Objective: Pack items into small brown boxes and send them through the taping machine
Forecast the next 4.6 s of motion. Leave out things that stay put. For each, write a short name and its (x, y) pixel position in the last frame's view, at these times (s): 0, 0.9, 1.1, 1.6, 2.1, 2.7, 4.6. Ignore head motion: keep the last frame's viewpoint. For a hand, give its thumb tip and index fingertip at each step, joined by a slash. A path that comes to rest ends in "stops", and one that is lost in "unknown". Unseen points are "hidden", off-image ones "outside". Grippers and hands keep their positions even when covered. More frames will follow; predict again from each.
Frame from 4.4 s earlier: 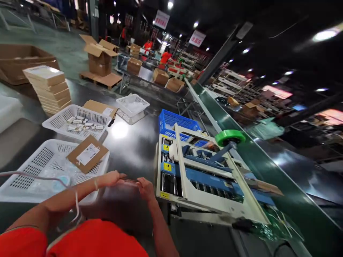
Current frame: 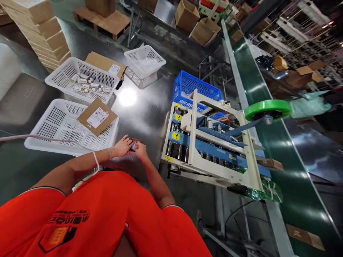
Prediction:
small brown cardboard box: (132, 148) (131, 148) (134, 148) (157, 124) hidden hidden hidden
small brown box with white label: (97, 117) (97, 117) (97, 117) (97, 117) (97, 117) (107, 112) (146, 146)
left hand: (131, 153)/(135, 146) (128, 145)/(132, 139) (128, 154)/(130, 138) (152, 128)/(153, 119) (175, 132)/(179, 117) (105, 105)/(102, 106) (144, 144)/(144, 145)
right hand: (136, 148)/(134, 147) (138, 149)/(136, 141) (134, 154)/(136, 141) (148, 150)/(154, 147) (150, 150)/(155, 147) (151, 141)/(157, 135) (148, 146)/(146, 145)

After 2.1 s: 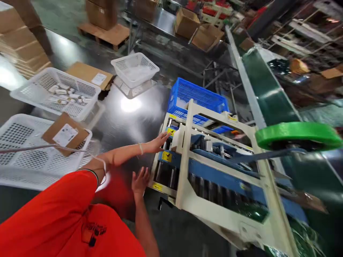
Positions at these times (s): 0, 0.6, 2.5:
small brown box with white label: (65, 134) (72, 130) (125, 169)
left hand: (164, 151)/(169, 133) (68, 121)/(64, 123) (121, 167)/(121, 169)
right hand: (135, 172)/(142, 167) (131, 163)/(140, 155) (126, 170)/(124, 168)

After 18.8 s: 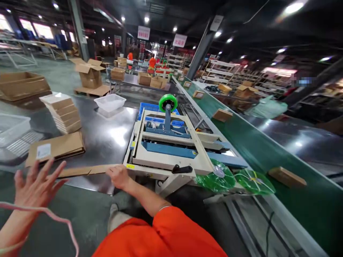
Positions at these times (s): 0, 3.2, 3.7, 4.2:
brown folding cardboard box: (88, 171) (104, 146) (89, 145) (86, 149)
left hand: (64, 176)/(64, 166) (104, 144)/(103, 144) unknown
right hand: (111, 173)/(107, 174) (96, 155)/(102, 153) (102, 143)/(103, 147) (94, 142)/(95, 140)

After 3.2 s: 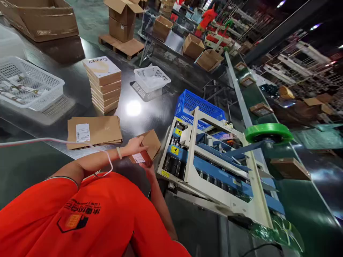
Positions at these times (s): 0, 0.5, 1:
brown folding cardboard box: (146, 148) (127, 137) (124, 142)
right hand: (137, 158)/(141, 153) (142, 141)/(140, 143) (133, 137)/(134, 134)

